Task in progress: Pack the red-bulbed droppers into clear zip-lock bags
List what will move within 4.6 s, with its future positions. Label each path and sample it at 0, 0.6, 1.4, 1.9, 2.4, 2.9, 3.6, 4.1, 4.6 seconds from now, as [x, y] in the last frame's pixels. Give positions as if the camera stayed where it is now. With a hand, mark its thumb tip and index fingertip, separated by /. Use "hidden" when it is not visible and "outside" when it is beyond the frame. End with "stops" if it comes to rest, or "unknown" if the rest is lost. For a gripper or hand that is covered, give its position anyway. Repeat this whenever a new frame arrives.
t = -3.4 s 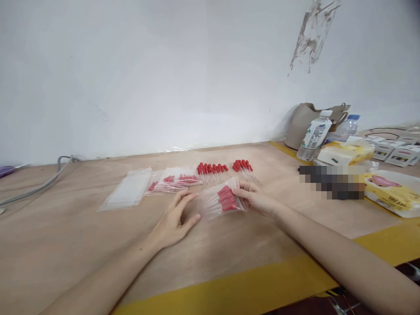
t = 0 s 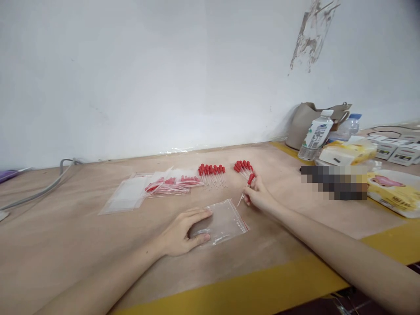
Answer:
clear zip-lock bag: [220, 222] [218, 219] [218, 219] [217, 219] [218, 219] [216, 217] [221, 212] stops
red-bulbed dropper: [247, 188] [233, 205] [229, 215] [221, 223] [221, 223] [222, 223] [223, 220] stops
left hand: [209, 237]/[215, 213] [208, 235]/[214, 208] [209, 237]/[215, 209] [209, 236]/[214, 209] [207, 235]/[215, 213] [207, 234]/[214, 214] [205, 228]/[205, 224] [206, 228]/[211, 218] [206, 228]/[211, 218]
right hand: [243, 190]/[251, 171] [240, 194]/[241, 194] [241, 212]/[237, 206] [233, 220]/[236, 212] [232, 218]/[236, 215] [231, 220]/[237, 217] [244, 189]/[246, 189] [240, 171]/[242, 170] [243, 171]/[249, 164]

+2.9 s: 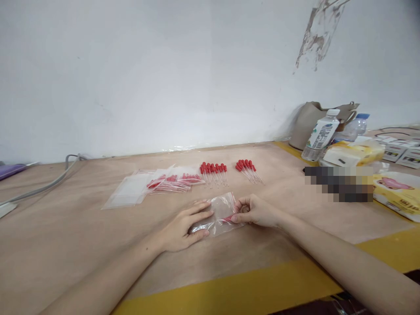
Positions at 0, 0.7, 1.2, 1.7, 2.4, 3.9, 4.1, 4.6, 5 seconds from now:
clear zip-lock bag: [216, 215] [222, 209] stops
red-bulbed dropper: hidden hidden [248, 169] [248, 164] [243, 192] [222, 214] stops
red-bulbed dropper: hidden hidden hidden hidden hidden hidden [249, 169] [240, 166] [252, 183]
left hand: [207, 232]/[215, 212] [205, 225]/[205, 222] [206, 226]/[211, 216] [206, 225]/[212, 216] [206, 225]/[213, 211] [204, 218]/[205, 223] [205, 222]/[205, 221] [205, 223]/[211, 212] [205, 223]/[211, 211]
right hand: [231, 218]/[238, 216] [245, 188]/[248, 188] [241, 170]/[244, 170] [245, 170]/[251, 164] [246, 188]/[250, 183] [244, 172]/[247, 174] [239, 171]/[243, 171] [239, 167]/[244, 172] [246, 185]/[258, 171]

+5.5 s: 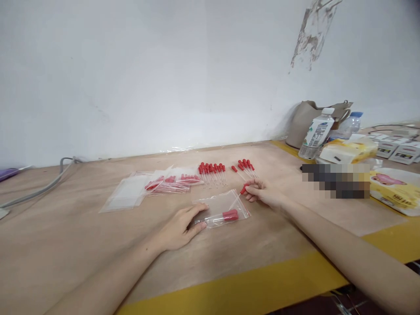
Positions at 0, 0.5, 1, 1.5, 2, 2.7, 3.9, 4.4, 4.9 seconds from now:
red-bulbed dropper: [238, 197] [227, 205] [220, 210] stops
red-bulbed dropper: [240, 174] [240, 174] [240, 174] [238, 173] [250, 180] [231, 197] [218, 207] stops
left hand: [204, 224]/[210, 209] [205, 224]/[211, 208] [205, 224]/[212, 210] [205, 225]/[212, 212] [206, 225]/[212, 211] [204, 224]/[209, 200] [205, 224]/[211, 208] stops
right hand: [246, 188]/[246, 186] [240, 200]/[239, 199] [235, 199]/[234, 200] [236, 174]/[235, 169] [249, 176]/[254, 163] [240, 193]/[239, 192] [244, 185]/[243, 185] [250, 166]/[254, 168] [246, 157]/[246, 157]

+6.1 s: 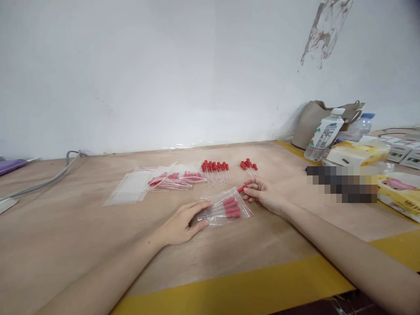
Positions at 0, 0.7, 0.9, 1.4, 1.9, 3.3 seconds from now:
clear zip-lock bag: [223, 207] [224, 208] [222, 210] [222, 210] [222, 210] [193, 196]
red-bulbed dropper: [234, 193] [231, 198] [225, 202] [222, 200] [219, 203] hidden
left hand: [207, 222]/[214, 204] [208, 223]/[215, 205] [208, 223]/[216, 205] [209, 223]/[215, 206] [208, 224]/[215, 205] [196, 193]/[194, 186]
right hand: [243, 190]/[247, 185] [239, 198]/[241, 192] [238, 201]/[240, 196] [235, 198]/[234, 195] [232, 199]/[236, 196] [224, 208]/[226, 205]

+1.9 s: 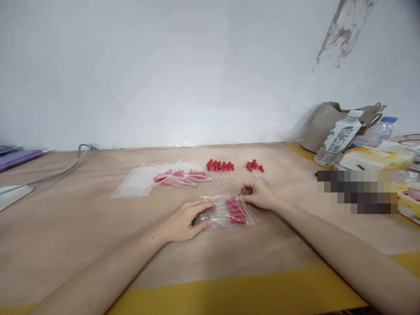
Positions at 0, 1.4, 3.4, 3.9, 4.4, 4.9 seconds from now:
clear zip-lock bag: [226, 210] [198, 194] [177, 178] stops
clear zip-lock bag: [136, 182] [136, 182] [143, 175] [161, 184] [206, 223] [216, 220]
red-bulbed dropper: hidden hidden hidden hidden [253, 172] [244, 180]
left hand: [211, 223]/[219, 204] [200, 191]/[199, 184] [142, 172]/[135, 173] [162, 167]/[163, 167] [202, 237]/[210, 222] [212, 236]/[221, 220]
right hand: [236, 200]/[240, 197] [228, 208]/[230, 206] [238, 197]/[240, 196] [250, 181]/[251, 181] [249, 170]/[253, 172] [241, 173]/[245, 176]

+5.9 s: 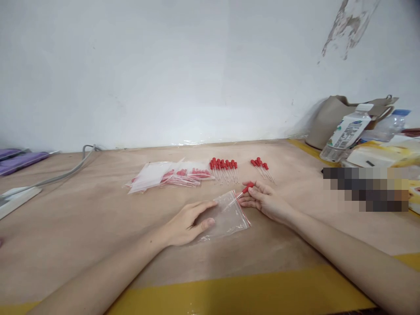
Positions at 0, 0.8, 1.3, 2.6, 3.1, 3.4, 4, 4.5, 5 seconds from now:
red-bulbed dropper: [238, 196] [226, 215] [225, 216] [227, 220] stops
red-bulbed dropper: hidden hidden hidden [268, 170] [249, 168] [249, 163] [256, 173] [257, 185] [249, 199]
small bunch of red-bulbed droppers: [261, 168] [261, 168] [261, 168] [261, 167] [242, 169] stops
left hand: [214, 224]/[220, 205] [216, 229]/[223, 208] [211, 228]/[218, 210] [211, 223]/[221, 215] [211, 224]/[222, 215] [212, 224]/[222, 215] [211, 224]/[221, 210] stops
right hand: [246, 188]/[245, 185] [239, 218]/[233, 215] [239, 217]/[238, 215] [257, 167]/[266, 165] [244, 168]/[245, 169] [248, 162]/[245, 166] [254, 171]/[261, 162] [251, 189]/[262, 168] [253, 199]/[256, 194]

